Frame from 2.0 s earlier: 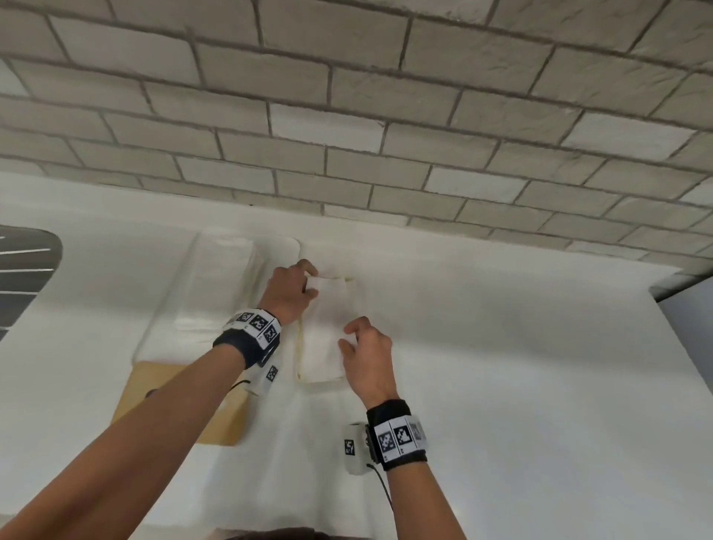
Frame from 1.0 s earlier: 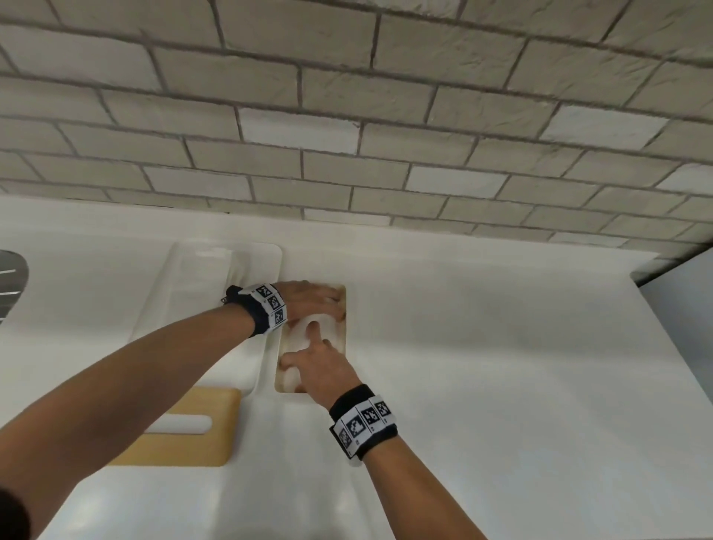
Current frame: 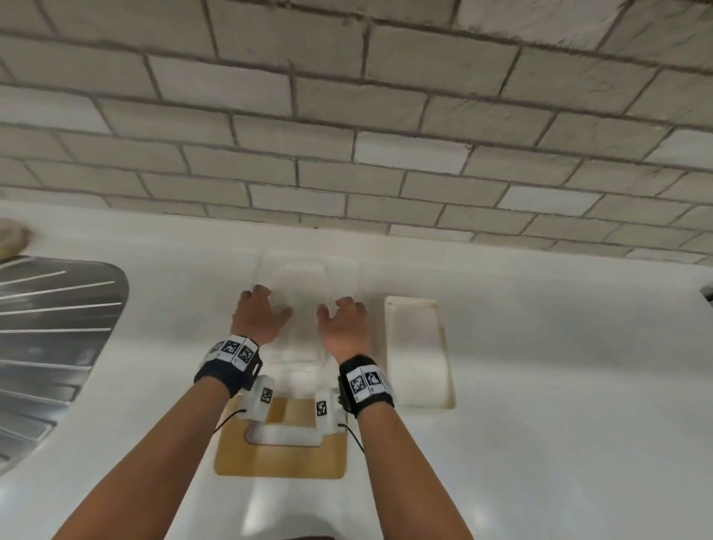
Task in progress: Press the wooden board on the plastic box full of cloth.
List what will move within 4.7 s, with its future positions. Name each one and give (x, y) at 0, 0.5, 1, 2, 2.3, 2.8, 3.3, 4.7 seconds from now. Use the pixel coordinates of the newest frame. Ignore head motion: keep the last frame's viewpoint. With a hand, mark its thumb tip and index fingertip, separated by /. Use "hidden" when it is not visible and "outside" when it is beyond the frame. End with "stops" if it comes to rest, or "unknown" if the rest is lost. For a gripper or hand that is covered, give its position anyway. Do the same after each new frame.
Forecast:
folded white cloth: (296, 312) (287, 305) (294, 280) (424, 347) (417, 350) (418, 348) (415, 344) hidden
folded white cloth: hidden hidden hidden (309, 316) (309, 316) (309, 316) (300, 315) (425, 334)
left hand: (290, 311)/(269, 297) (287, 312)/(272, 304) (276, 257)/(286, 269) (399, 335)/(404, 314) (405, 331)/(432, 317) (410, 331)/(431, 315) (295, 364)/(300, 341) (405, 314)/(400, 310)
right hand: (321, 305)/(333, 305) (291, 312)/(303, 299) (313, 278)/(331, 264) (450, 351)/(461, 326) (409, 380)/(406, 344) (413, 389)/(389, 366) (401, 354)/(399, 343) (438, 333)/(445, 310)

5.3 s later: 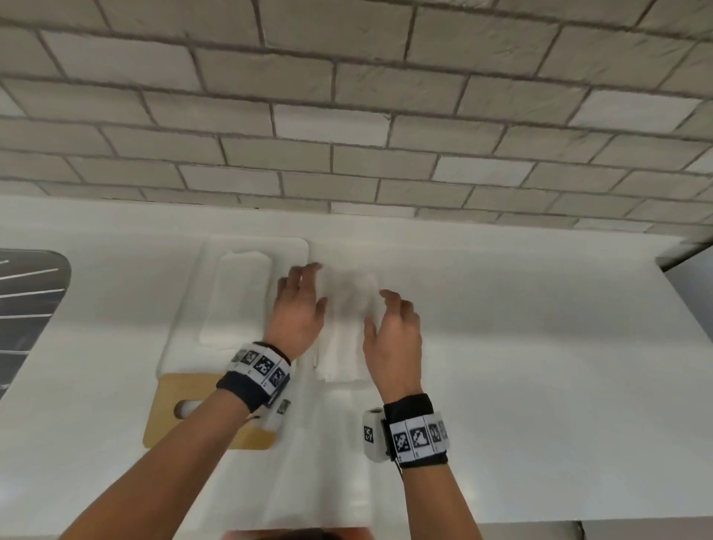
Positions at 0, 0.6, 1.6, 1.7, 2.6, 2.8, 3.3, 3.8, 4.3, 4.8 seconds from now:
wooden lid with slot: (212, 411) (212, 411) (213, 410) (209, 410) (343, 317) (345, 322) (341, 320) (344, 318) (344, 326) (344, 324)
left hand: (321, 302)/(318, 271) (338, 331)/(362, 294) (188, 413)/(146, 396) (189, 415)/(148, 406) (312, 313)/(305, 291) (332, 290)/(326, 264) (362, 274)/(346, 278) (366, 270)/(342, 277) (366, 268)/(342, 282) (334, 290)/(327, 265)
right hand: (369, 319)/(379, 293) (335, 372)/(330, 328) (233, 416)/(240, 387) (228, 424)/(236, 390) (352, 326)/(377, 316) (349, 331)/(379, 316) (296, 352)/(366, 311) (303, 345)/(362, 304) (303, 340)/(362, 296) (306, 340)/(369, 300)

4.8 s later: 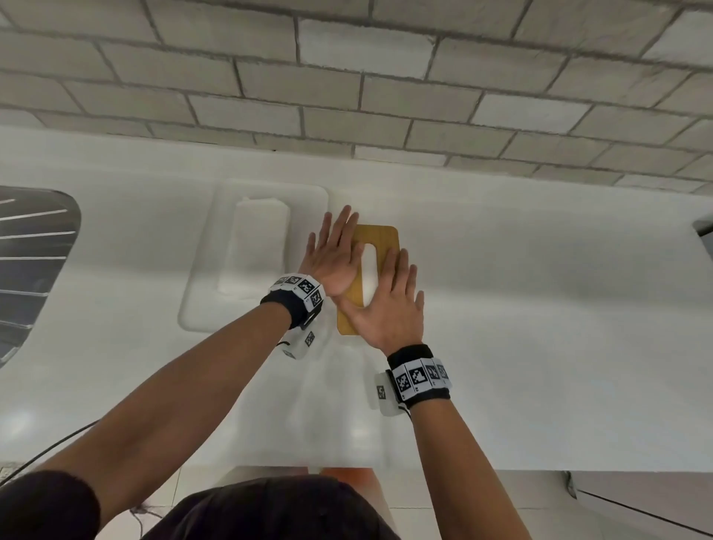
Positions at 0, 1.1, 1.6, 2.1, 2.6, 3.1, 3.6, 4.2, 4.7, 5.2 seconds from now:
left hand: (359, 243)/(351, 215) (363, 231)/(360, 216) (353, 266)/(352, 243) (352, 265)/(352, 241) (353, 265)/(353, 240) (350, 267)/(351, 243) (348, 267)/(351, 242) (351, 263)/(354, 237) (370, 291)/(362, 282) (372, 282)/(359, 284)
right hand: (332, 292)/(397, 254) (387, 274)/(399, 248) (372, 262)/(375, 239) (364, 280)/(365, 283) (368, 275)/(366, 271) (366, 274)/(371, 272) (367, 286)/(374, 275) (379, 253)/(373, 247) (377, 244)/(385, 256) (368, 229)/(379, 251)

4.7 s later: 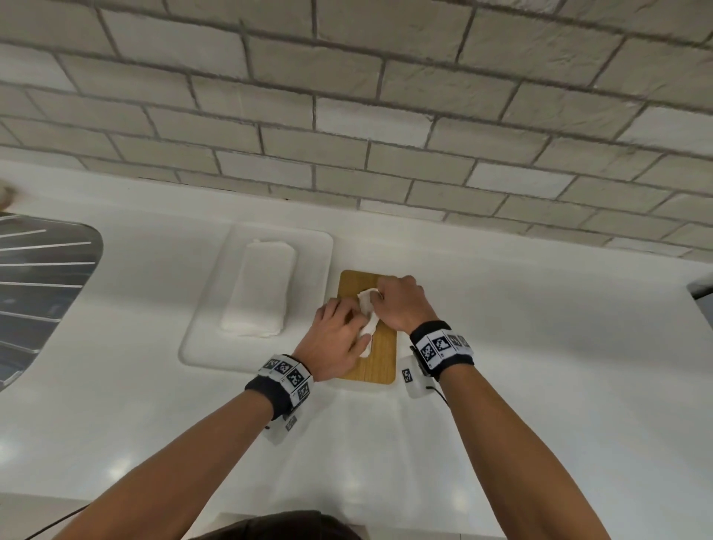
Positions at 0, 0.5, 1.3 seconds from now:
left hand: (365, 336)/(359, 327) (368, 328)/(356, 328) (357, 354)/(354, 348)
right hand: (375, 291)/(382, 303) (367, 276)/(377, 298) (364, 282)/(374, 295)

